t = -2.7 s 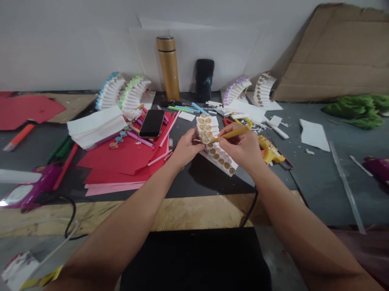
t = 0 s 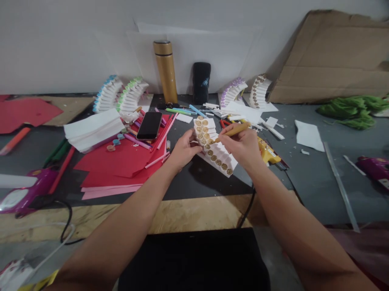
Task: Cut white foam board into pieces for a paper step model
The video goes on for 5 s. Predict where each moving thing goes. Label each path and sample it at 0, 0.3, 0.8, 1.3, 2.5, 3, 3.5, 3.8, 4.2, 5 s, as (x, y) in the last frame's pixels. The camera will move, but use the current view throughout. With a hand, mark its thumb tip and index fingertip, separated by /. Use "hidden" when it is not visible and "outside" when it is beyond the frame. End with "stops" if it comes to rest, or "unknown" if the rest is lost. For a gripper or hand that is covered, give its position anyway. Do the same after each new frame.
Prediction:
white paper step model with gold circles: (213, 149) (212, 149) (213, 148) (215, 151) (211, 157) (211, 156) (212, 157) (212, 157) (215, 141) (211, 141)
gold marker pen: (233, 132) (232, 132) (232, 132) (250, 123) (229, 135) (230, 133) (228, 136) (227, 137) (249, 125) (234, 133)
left hand: (204, 150)/(204, 132) (204, 150)/(204, 131) (204, 149)/(204, 131) (198, 148)/(202, 127) (194, 151)/(207, 131) (194, 151)/(207, 131) (194, 151)/(207, 132) (196, 151)/(207, 132) (202, 147)/(203, 132) (203, 142)/(201, 137)
right hand: (222, 139)/(222, 139) (221, 140)/(220, 140) (222, 139)/(222, 139) (239, 123)/(244, 129) (218, 140)/(220, 141) (219, 138)/(222, 139) (215, 139)/(219, 140) (213, 139)/(216, 141) (235, 122)/(236, 126) (224, 135)/(223, 140)

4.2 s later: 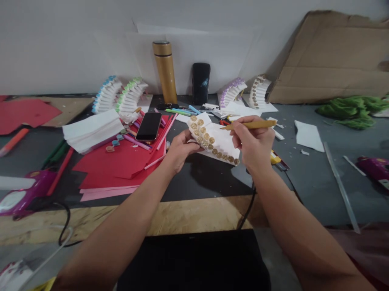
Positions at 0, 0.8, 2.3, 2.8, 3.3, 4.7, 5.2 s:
white paper step model with gold circles: (215, 141) (210, 141) (211, 141) (215, 141) (215, 147) (214, 151) (214, 147)
gold marker pen: (249, 125) (234, 134) (234, 133) (246, 125) (240, 128) (229, 138) (226, 138)
left hand: (201, 147)/(202, 133) (203, 143)/(200, 137) (202, 143)/(198, 138) (203, 143)/(199, 137) (198, 138)/(195, 131) (194, 143)/(194, 131) (192, 137)/(189, 126)
right hand: (235, 123)/(236, 127) (223, 136)/(223, 140) (223, 135)/(223, 138) (234, 126)/(236, 127) (231, 128)/(233, 131) (227, 133)/(229, 135) (226, 132)/(227, 133)

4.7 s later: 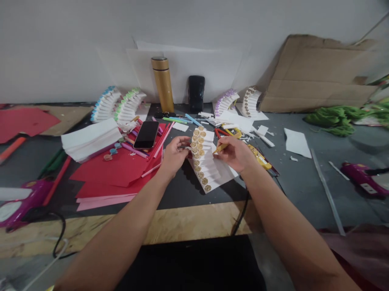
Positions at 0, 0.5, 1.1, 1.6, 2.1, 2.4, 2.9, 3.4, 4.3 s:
white paper step model with gold circles: (208, 160) (208, 157) (206, 155) (203, 151) stops
gold marker pen: (222, 147) (219, 146) (218, 144) (221, 141) (234, 133) (232, 133) (227, 136) (220, 139) (213, 144)
left hand: (189, 152)/(190, 140) (188, 145)/(185, 135) (161, 137)/(163, 137) (169, 153)/(164, 156) (180, 145)/(176, 147) (197, 147)/(192, 146) (200, 149)/(195, 148) (200, 148)/(195, 147) (196, 144)/(203, 144)
right hand: (220, 142)/(222, 144) (220, 142)/(221, 142) (220, 140)/(220, 142) (216, 139)/(217, 142) (223, 132)/(226, 139) (227, 131)/(226, 138) (223, 134)/(222, 140) (214, 141)/(207, 144) (215, 142)/(211, 145)

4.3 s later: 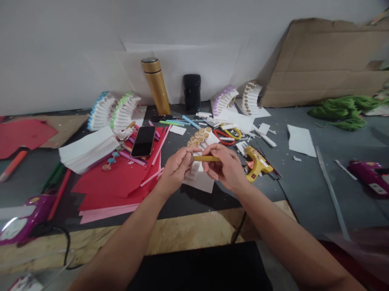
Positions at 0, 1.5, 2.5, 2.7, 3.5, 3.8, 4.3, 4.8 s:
white paper step model with gold circles: (199, 164) (199, 164) (199, 161) (200, 158) (208, 146) (208, 143) (201, 142) (196, 142)
gold marker pen: (207, 158) (152, 154) (168, 138) (178, 135) stops
left hand: (191, 155)/(200, 152) (148, 160)/(145, 162) (178, 154)/(178, 151) (177, 155)/(178, 154) (195, 164)/(186, 148) (203, 172)/(188, 147) (195, 166)/(181, 148) (191, 164)/(178, 148)
right hand: (211, 151)/(207, 155) (226, 136)/(221, 148) (211, 142)/(211, 156) (208, 145)/(209, 153) (211, 147)/(215, 147) (214, 142)/(217, 144) (210, 147)/(208, 144) (208, 151)/(205, 144)

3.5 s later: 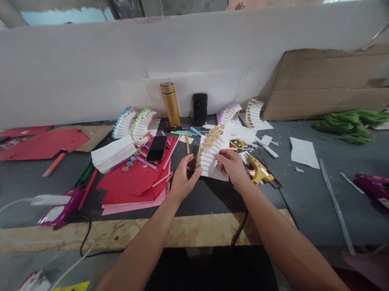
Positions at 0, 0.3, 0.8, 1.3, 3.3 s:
white paper step model with gold circles: (211, 153) (212, 150) (206, 149) (202, 149) (125, 116)
left hand: (200, 168)/(193, 155) (207, 176)/(195, 153) (201, 170)/(189, 155) (197, 169)/(186, 155) (123, 127)/(103, 118)
right hand: (215, 155)/(218, 155) (217, 150)/(221, 152) (213, 154)/(212, 152) stops

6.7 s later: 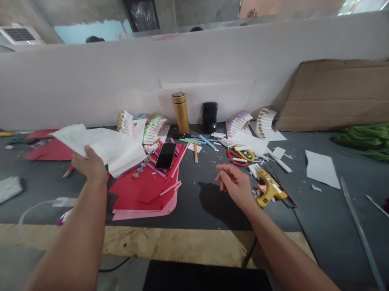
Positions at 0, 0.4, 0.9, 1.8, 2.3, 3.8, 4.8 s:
stack of folded white paper sheets: (94, 143) (130, 159) (129, 160) (86, 125) (211, 162) (210, 162) (226, 154)
left hand: (93, 147)/(85, 144) (134, 154)/(128, 147) (132, 153)/(128, 148) (77, 124)/(75, 120) (191, 155)/(198, 156) (200, 170)/(194, 155) (198, 166)/(195, 158)
right hand: (221, 172)/(217, 170) (221, 171)/(218, 169) (222, 171)/(218, 169) (219, 173)/(216, 170) (245, 156)/(234, 150) (220, 161)/(224, 156) (240, 162)/(245, 159)

